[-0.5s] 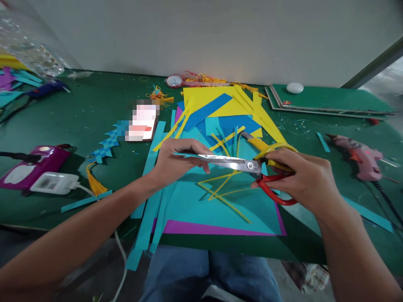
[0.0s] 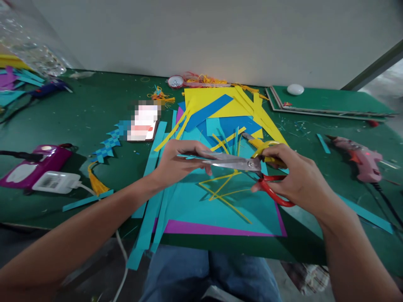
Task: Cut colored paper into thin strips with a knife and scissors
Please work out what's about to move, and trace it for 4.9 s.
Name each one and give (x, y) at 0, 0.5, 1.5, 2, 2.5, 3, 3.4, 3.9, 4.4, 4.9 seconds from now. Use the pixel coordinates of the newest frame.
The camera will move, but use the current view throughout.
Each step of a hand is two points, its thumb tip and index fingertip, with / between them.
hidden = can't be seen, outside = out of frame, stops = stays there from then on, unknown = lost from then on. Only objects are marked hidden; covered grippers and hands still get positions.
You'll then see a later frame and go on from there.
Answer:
left hand: (215, 164)/(212, 163) (217, 165)/(213, 165) (216, 165)/(216, 162) (212, 158)/(210, 153) (210, 158)/(209, 158) (219, 163)/(210, 164) (219, 166)/(209, 165) (218, 165)/(209, 165) (214, 165)/(210, 165) (215, 163)/(215, 159)
right hand: (248, 181)/(259, 157) (251, 176)/(257, 161) (248, 178)/(255, 167) (251, 179)/(262, 160) (251, 182)/(261, 164) (251, 175)/(257, 163) (251, 179)/(262, 159) (250, 177)/(257, 164) (249, 179)/(254, 168) (250, 181)/(256, 169)

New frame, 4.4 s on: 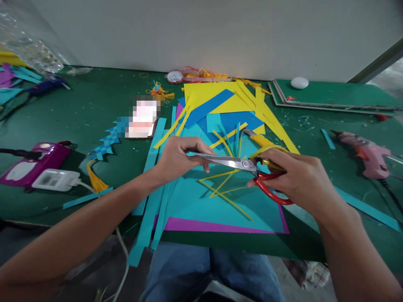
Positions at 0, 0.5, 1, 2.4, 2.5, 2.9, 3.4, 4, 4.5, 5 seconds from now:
scissors with red and yellow handles: (249, 165) (249, 163) (251, 161) (276, 134) stops
teal paper strip, folded shorter: (198, 154) (198, 151) (199, 149) (224, 139) (233, 140) (277, 145) (222, 182) (218, 185) (224, 183) (225, 184)
left hand: (214, 162)/(210, 161) (215, 160)/(215, 155) (207, 153)/(210, 156) (196, 119)/(185, 120) (194, 118)/(183, 119) (185, 112)/(183, 119) (228, 164)/(213, 161) (230, 161)/(219, 160) (230, 164)/(214, 169) (228, 164)/(220, 175)
right hand: (250, 175)/(256, 164) (251, 178)/(257, 166) (251, 172)/(259, 158) (255, 163)/(252, 138) (260, 173)/(252, 150) (317, 134)/(281, 145) (229, 164)/(239, 185) (224, 170)/(235, 190) (226, 153)/(225, 161) (227, 149)/(231, 157)

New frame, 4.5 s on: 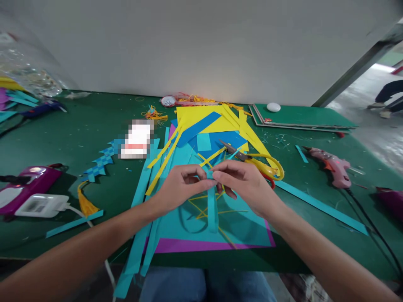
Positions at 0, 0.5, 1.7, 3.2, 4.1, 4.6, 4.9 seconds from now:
teal paper strip, folded shorter: (212, 201) (213, 202) (213, 204) (225, 176) (232, 163) (231, 157) (216, 147)
left hand: (217, 183)/(203, 187) (215, 183)/(210, 193) (216, 186)/(207, 197) (225, 198)/(215, 201) (220, 186)/(214, 195) (209, 172)/(205, 183) (190, 149)/(188, 159)
right hand: (212, 174)/(212, 181) (213, 171)/(217, 177) (212, 173)/(217, 183) (237, 147)/(238, 158) (252, 138)/(253, 150) (258, 137)/(259, 149) (245, 144)/(250, 154)

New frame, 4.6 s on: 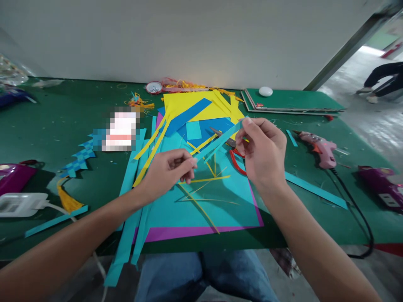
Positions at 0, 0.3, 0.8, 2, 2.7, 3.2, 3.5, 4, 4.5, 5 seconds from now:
teal paper strip, folded shorter: (218, 143) (202, 133) (192, 140) (228, 125) (210, 156) (216, 148) (218, 146) (219, 146) (221, 144) (213, 147)
long teal paper strip: (144, 218) (144, 218) (144, 218) (144, 218) (144, 218) (144, 218) (144, 218) (140, 206) stops
left hand: (196, 160)/(193, 171) (174, 137)/(173, 147) (166, 130)/(164, 143) (197, 175)/(195, 173) (179, 149)/(178, 148) (160, 145)/(155, 148) (155, 142)/(155, 149) (164, 142)/(159, 143) (175, 150)/(175, 156) (180, 139)/(180, 137)
right hand: (244, 119)/(246, 132) (233, 129)/(237, 138) (222, 146)/(226, 152) (253, 120)/(254, 127) (229, 141)/(231, 144) (229, 140)/(229, 144) (228, 141)/(228, 144) (229, 142)/(228, 145) (228, 142)/(228, 145) (220, 139)/(215, 143)

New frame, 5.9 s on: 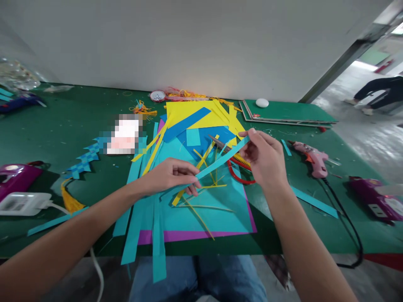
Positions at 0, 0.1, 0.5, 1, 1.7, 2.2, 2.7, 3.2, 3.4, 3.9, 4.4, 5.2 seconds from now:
scissors with red and yellow handles: (234, 155) (234, 155) (234, 155) (234, 155) (235, 155) (254, 123) (226, 144) (220, 156) stops
teal paper strip, folded shorter: (224, 159) (219, 157) (179, 156) (174, 166) (173, 165) (170, 162) (165, 156) stops
long teal paper strip: (183, 184) (177, 184) (151, 148) (104, 181) (103, 184) (99, 166) (92, 155) (93, 158) (94, 159) stops
left hand: (199, 180)/(200, 179) (192, 170)/(196, 174) (190, 161)/(193, 155) (195, 169)/(192, 172) (194, 167)/(192, 168) (193, 166)/(191, 168) (188, 161)/(185, 160) (182, 164)/(184, 157) stops
right hand: (250, 128)/(242, 136) (246, 130)/(239, 135) (204, 162)/(198, 150) (199, 170)/(195, 173) (241, 161)/(242, 157) (243, 143)/(262, 129) (223, 162)/(234, 141) (225, 160)/(230, 149) (224, 162)/(228, 149) stops

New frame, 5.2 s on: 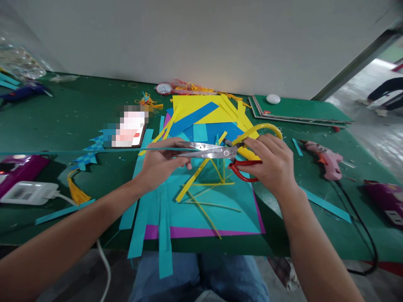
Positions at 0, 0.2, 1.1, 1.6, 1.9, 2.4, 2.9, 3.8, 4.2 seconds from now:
scissors with red and yellow handles: (230, 153) (230, 153) (230, 153) (230, 154) (237, 146) (229, 155) (228, 155) (228, 153) (245, 142)
long teal paper strip: (104, 150) (104, 149) (101, 151) (96, 158) (93, 159) (91, 159) (90, 159) (91, 161) (102, 139)
left hand: (190, 158)/(193, 149) (192, 158)/(194, 149) (189, 157)/(195, 150) (191, 155)/(192, 152) (194, 154)/(192, 154) (190, 157)/(194, 154) (189, 156)/(193, 155) (194, 155)/(194, 155) (196, 157)/(194, 164)
right hand: (232, 159)/(239, 146) (232, 160)/(239, 146) (232, 163)/(241, 148) (235, 163)/(242, 151) (233, 160)/(242, 141) (229, 164)/(235, 149) (230, 163)/(236, 152) (233, 161)/(237, 152) (245, 150)/(256, 142)

